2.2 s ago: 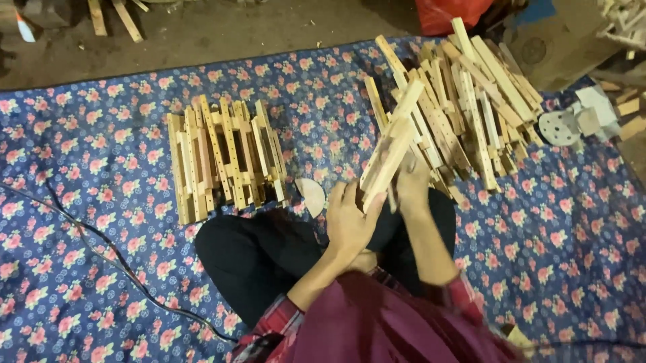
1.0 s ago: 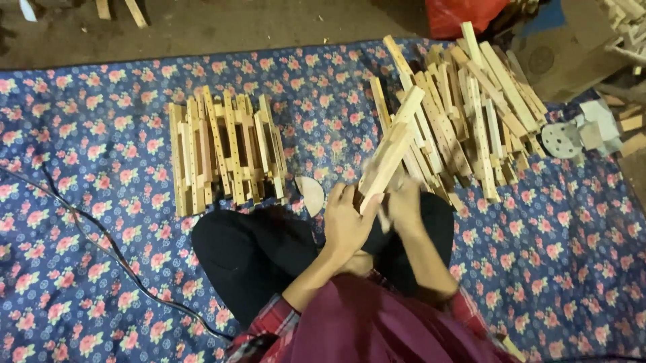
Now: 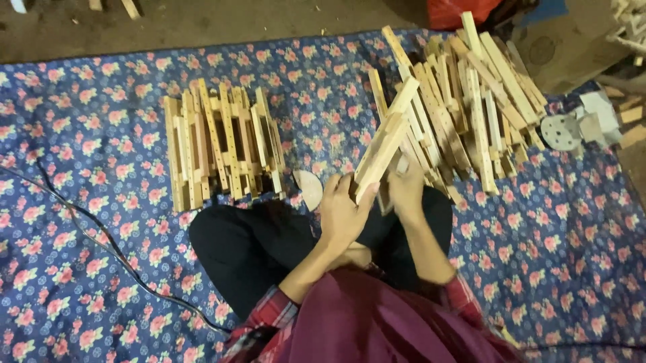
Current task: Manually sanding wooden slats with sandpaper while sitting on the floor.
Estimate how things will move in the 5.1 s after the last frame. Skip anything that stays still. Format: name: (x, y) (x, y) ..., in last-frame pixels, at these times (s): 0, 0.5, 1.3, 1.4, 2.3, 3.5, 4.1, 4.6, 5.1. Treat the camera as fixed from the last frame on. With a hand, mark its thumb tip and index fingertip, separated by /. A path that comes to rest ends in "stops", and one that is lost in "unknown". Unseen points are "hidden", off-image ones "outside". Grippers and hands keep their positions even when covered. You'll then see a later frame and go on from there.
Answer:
wooden slat assembly with drilled holes: (385, 144) (385, 147) (381, 148) (373, 140) (387, 215) (374, 198) stops
piece of sandpaper: (393, 182) (388, 199) (394, 170) (399, 164) (440, 138) (426, 147) (420, 151) (417, 149) (420, 146)
left hand: (380, 187)/(355, 176) (379, 188)/(356, 179) (374, 186)/(354, 178) (363, 180)/(350, 176) (339, 195)/(374, 203) (383, 213)/(364, 193) stops
right hand: (386, 167)/(390, 153) (384, 186)/(388, 180) (381, 156)/(386, 164) (382, 153)/(392, 155) (430, 138)/(440, 146) (416, 146)/(430, 144) (413, 153)/(420, 145) (408, 150)/(413, 144) (419, 144)/(424, 142)

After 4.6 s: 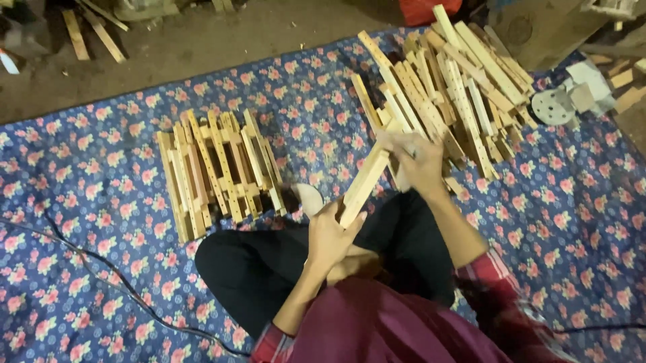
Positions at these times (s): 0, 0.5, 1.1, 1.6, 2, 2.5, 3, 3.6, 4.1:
wooden slat assembly with drilled holes: (356, 200) (357, 200) (357, 200) (357, 197) (360, 199) (344, 177) (356, 192) (353, 196) (351, 193)
piece of sandpaper: (396, 146) (398, 143) (396, 146) (397, 137) (411, 137) (411, 170) (381, 122) (376, 148) (374, 160)
left hand: (366, 217)/(346, 199) (367, 216)/(346, 200) (364, 218)/(344, 201) (365, 213)/(345, 197) (367, 214)/(348, 198) (338, 180)/(339, 176) (343, 186)/(347, 178) (343, 190)/(346, 187) (340, 187)/(343, 185)
right hand: (387, 148)/(391, 142) (396, 141)/(401, 138) (389, 144)/(391, 139) (394, 138)/(401, 132) (407, 132)/(412, 125) (401, 166)/(411, 162) (367, 123)/(384, 120) (366, 155)/(389, 141) (360, 164)/(383, 147)

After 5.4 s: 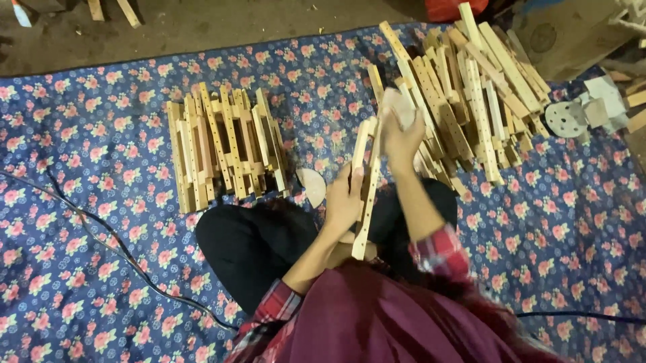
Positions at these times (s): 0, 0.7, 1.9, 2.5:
wooden slat assembly with drilled holes: (367, 176) (366, 175) (355, 138) (365, 165)
piece of sandpaper: (399, 108) (395, 106) (375, 169) (392, 113)
left hand: (360, 169)/(358, 165) (358, 168)/(357, 163) (348, 138)/(344, 136) (359, 161)/(359, 159)
right hand: (381, 110)/(411, 103) (382, 109)/(395, 106) (355, 169)/(370, 166) (378, 118)/(395, 110)

